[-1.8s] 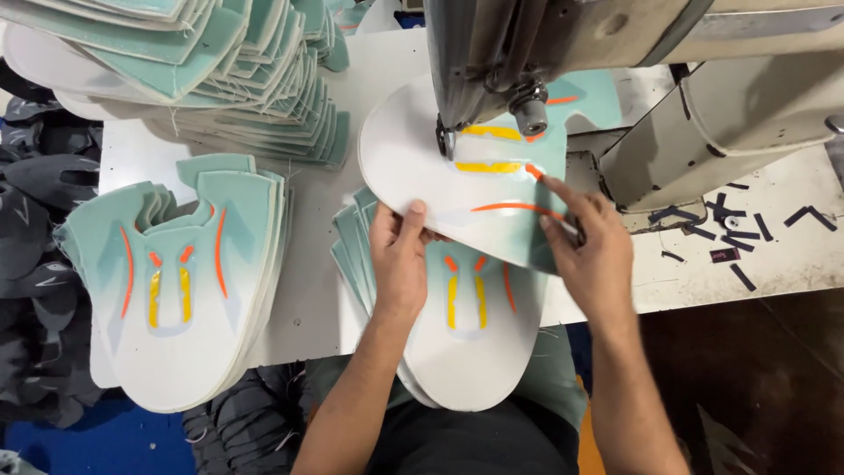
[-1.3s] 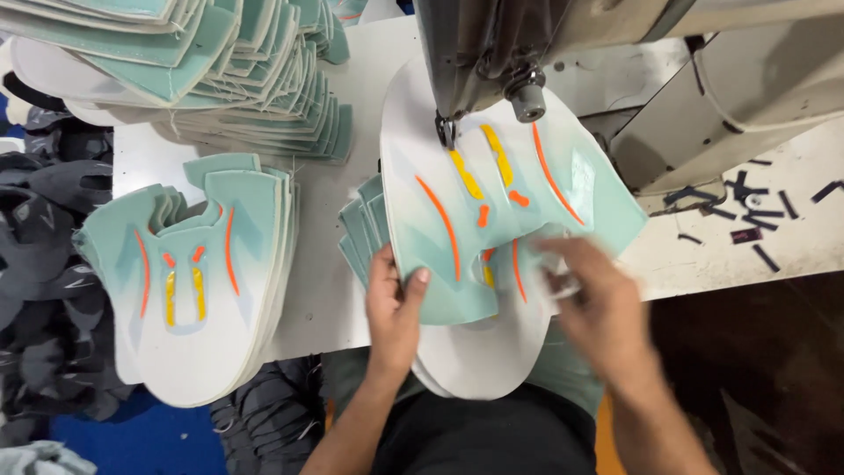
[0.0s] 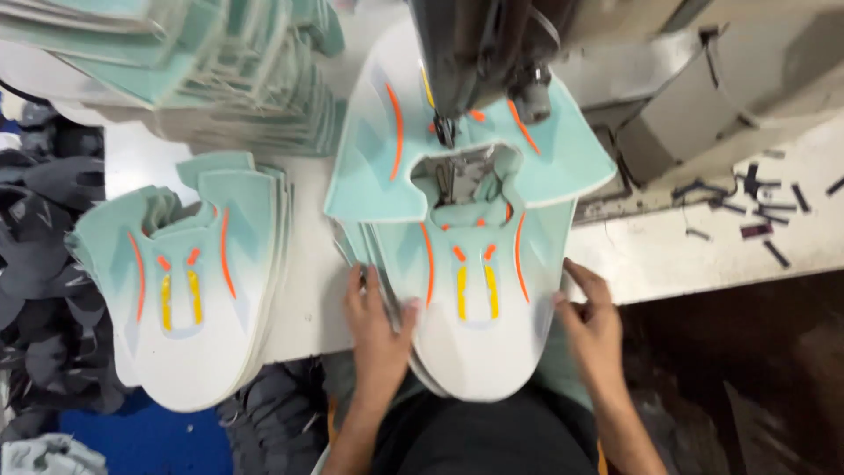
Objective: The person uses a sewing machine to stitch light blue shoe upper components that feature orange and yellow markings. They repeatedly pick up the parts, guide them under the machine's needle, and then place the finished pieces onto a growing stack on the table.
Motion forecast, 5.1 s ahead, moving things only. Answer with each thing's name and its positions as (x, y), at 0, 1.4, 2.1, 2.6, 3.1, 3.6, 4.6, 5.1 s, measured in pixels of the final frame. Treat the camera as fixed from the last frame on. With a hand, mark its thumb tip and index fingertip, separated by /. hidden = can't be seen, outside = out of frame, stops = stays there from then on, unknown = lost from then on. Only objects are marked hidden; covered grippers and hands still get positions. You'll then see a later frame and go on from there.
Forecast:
light blue and white shoe upper: (455, 116) (455, 116) (392, 87) (363, 2) hidden hidden hidden hidden
light blue and white shoe upper: (476, 290) (471, 190) (477, 168) (477, 168) (477, 168) (477, 168) (468, 179) (457, 182)
small thread snips: hidden (594, 172) hidden hidden hidden (807, 203) hidden hidden
left hand: (412, 296)/(364, 263) (417, 209)/(402, 179) (382, 69)/(348, 54) outside unknown
right hand: (561, 295)/(575, 264) (549, 169)/(546, 158) (529, 87)/(550, 72) (509, 76)/(509, 63) (820, 155)/outside (781, 193)/(788, 171) (825, 164)/(839, 139) outside

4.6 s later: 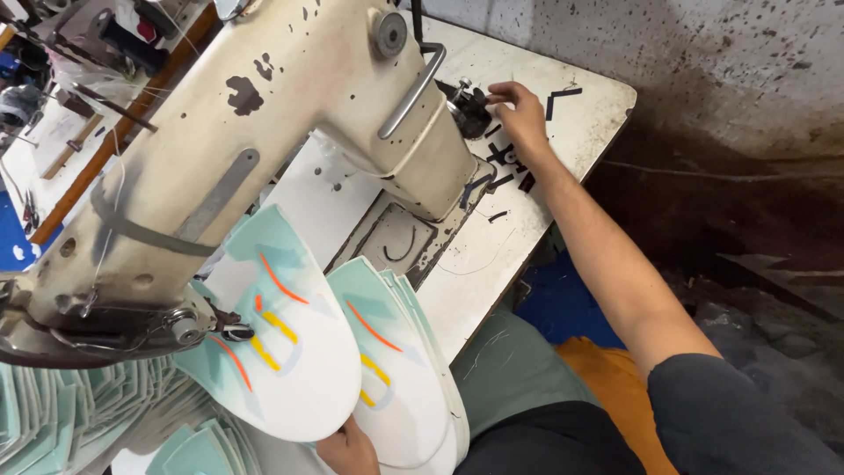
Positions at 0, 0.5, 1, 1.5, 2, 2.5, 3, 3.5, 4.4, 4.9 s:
light blue and white shoe upper: (274, 342) (278, 344) (269, 345) (223, 374) (194, 415) (167, 418) (150, 404) (137, 415) (97, 448) outside
small thread snips: hidden hidden (508, 170) (417, 243) (308, 330) (291, 318) (283, 292) (309, 356) (309, 364) (344, 401)
left hand: (342, 405)/(333, 391) (346, 408)/(341, 394) (339, 411)/(328, 394) (266, 460)/(284, 415) (254, 442)/(234, 421) (236, 434)/(221, 412) (204, 415)/(197, 394) (203, 412)/(208, 386) (241, 408)/(241, 387) (239, 465)/(241, 446)
right hand: (499, 109)/(491, 89) (484, 73)/(459, 62) (484, 173)/(476, 171) (334, 350)/(322, 316) (291, 353)/(279, 324) (266, 340)/(255, 322) (258, 311)/(256, 296) (280, 358)/(273, 328) (299, 365)/(265, 342) (326, 405)/(302, 395)

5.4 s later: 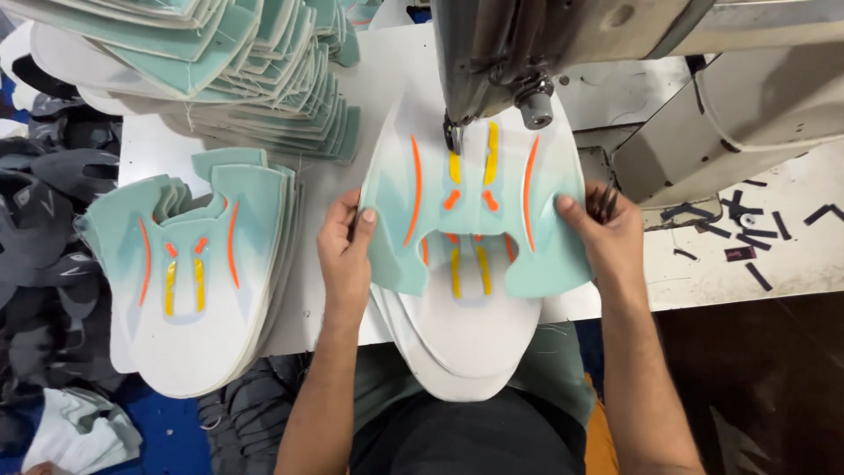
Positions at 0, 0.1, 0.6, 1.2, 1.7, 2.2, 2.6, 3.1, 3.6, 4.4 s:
light blue and white shoe upper: (472, 164) (478, 148) (473, 135) (450, 136) (450, 136) (450, 136) (450, 136) (450, 136) (419, 96) hidden
light blue and white shoe upper: (471, 276) (471, 276) (471, 276) (471, 282) (472, 262) (477, 232) (479, 191) (485, 175) (485, 175) (499, 188)
small thread snips: (607, 205) (609, 188) (587, 256) (566, 325) (599, 257) (598, 216) (599, 167) (636, 60) (631, 119) (625, 200)
left hand: (372, 209)/(373, 193) (372, 198)/(373, 181) (339, 188)/(343, 166) (435, 326)/(389, 285) (413, 284)/(412, 241) (420, 237)/(414, 209) (424, 199)/(419, 180) (369, 84)/(349, 49) (423, 104)/(383, 66) unknown
right hand: (562, 199)/(563, 190) (563, 184)/(564, 177) (589, 166)/(575, 162) (537, 313)/(546, 282) (557, 267)/(565, 214) (551, 212)/(554, 184) (554, 169)/(556, 148) (614, 38)/(618, 34) (525, 113)/(530, 104) (603, 185)/(619, 157)

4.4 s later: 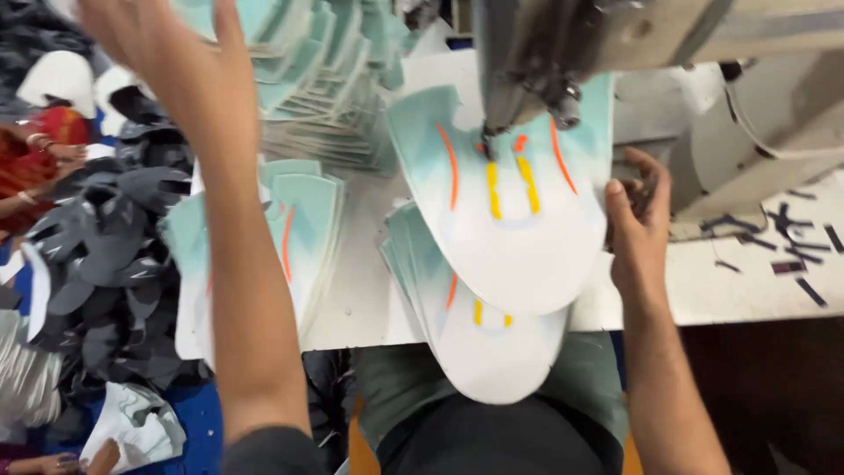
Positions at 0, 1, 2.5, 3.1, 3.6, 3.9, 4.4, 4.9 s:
light blue and white shoe upper: (512, 187) (493, 163) (503, 150) (503, 172) (494, 177) (487, 162) (481, 132) (477, 129)
light blue and white shoe upper: (492, 329) (492, 329) (492, 329) (492, 329) (492, 329) (492, 329) (492, 329) (485, 281)
small thread snips: (636, 195) (597, 140) (591, 204) (522, 293) (620, 206) (615, 195) (620, 134) (575, 324)
right hand: (612, 182)/(628, 154) (555, 144)/(555, 130) (566, 196)/(571, 160) (529, 306)/(517, 247) (575, 208)/(584, 196) (569, 193)/(574, 187) (582, 139)/(576, 138) (550, 317)/(570, 283)

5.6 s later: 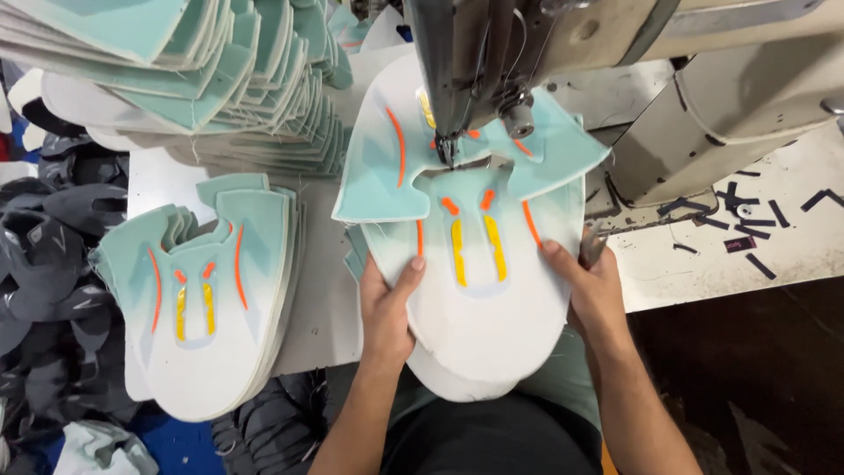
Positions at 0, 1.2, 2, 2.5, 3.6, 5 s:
light blue and white shoe upper: (455, 129) (455, 129) (395, 67) hidden hidden hidden
light blue and white shoe upper: (477, 251) (483, 191) (483, 191) (484, 188) (465, 158) (484, 145)
small thread snips: (592, 245) (637, 70) (610, 144) (595, 187) (569, 109) (586, 191)
left hand: (420, 262)/(407, 223) (340, 159)/(318, 129) (380, 64)/outside (255, 111)/(184, 67) (427, 216)/(423, 192) (417, 194)/(427, 186)
right hand: (550, 245)/(548, 227) (625, 76)/(628, 85) (514, 111)/(503, 97) (565, 177)/(585, 136) (530, 126)/(530, 104) (567, 187)/(571, 150)

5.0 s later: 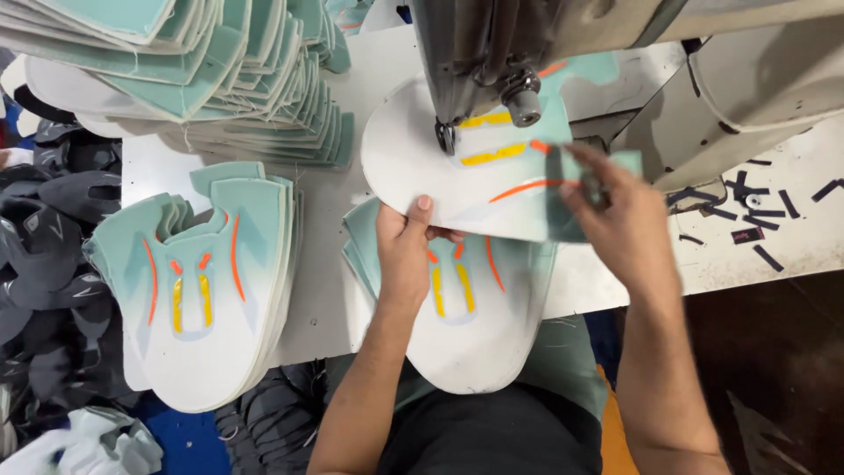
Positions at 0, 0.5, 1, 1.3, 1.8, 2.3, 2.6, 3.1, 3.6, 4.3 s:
light blue and white shoe upper: (491, 142) (488, 172) (475, 178) (467, 150) (467, 127) (458, 137) stops
light blue and white shoe upper: (452, 290) (452, 290) (452, 290) (452, 290) (452, 290) (451, 293) (452, 311) (476, 297) (471, 261) (478, 206)
small thread snips: (593, 190) (512, 294) (604, 198) (604, 165) (618, 126) (562, 296) (550, 289) (571, 276) (603, 248) (601, 198)
left hand: (421, 192)/(431, 183) (455, 263)/(433, 229) (389, 235)/(369, 205) (378, 200)/(363, 171) (354, 163)/(349, 141) (424, 323)/(367, 290) (410, 326)/(384, 286) (441, 348)/(450, 303) (418, 278)/(418, 240) (429, 230)/(421, 198)
right hand: (574, 185)/(579, 148) (508, 288)/(509, 243) (567, 203)/(580, 175) (551, 172)/(557, 161) (570, 138)/(564, 137) (532, 295)/(540, 268) (520, 294)/(530, 271) (540, 277)/(538, 261) (557, 251)/(551, 234) (555, 202)/(553, 190)

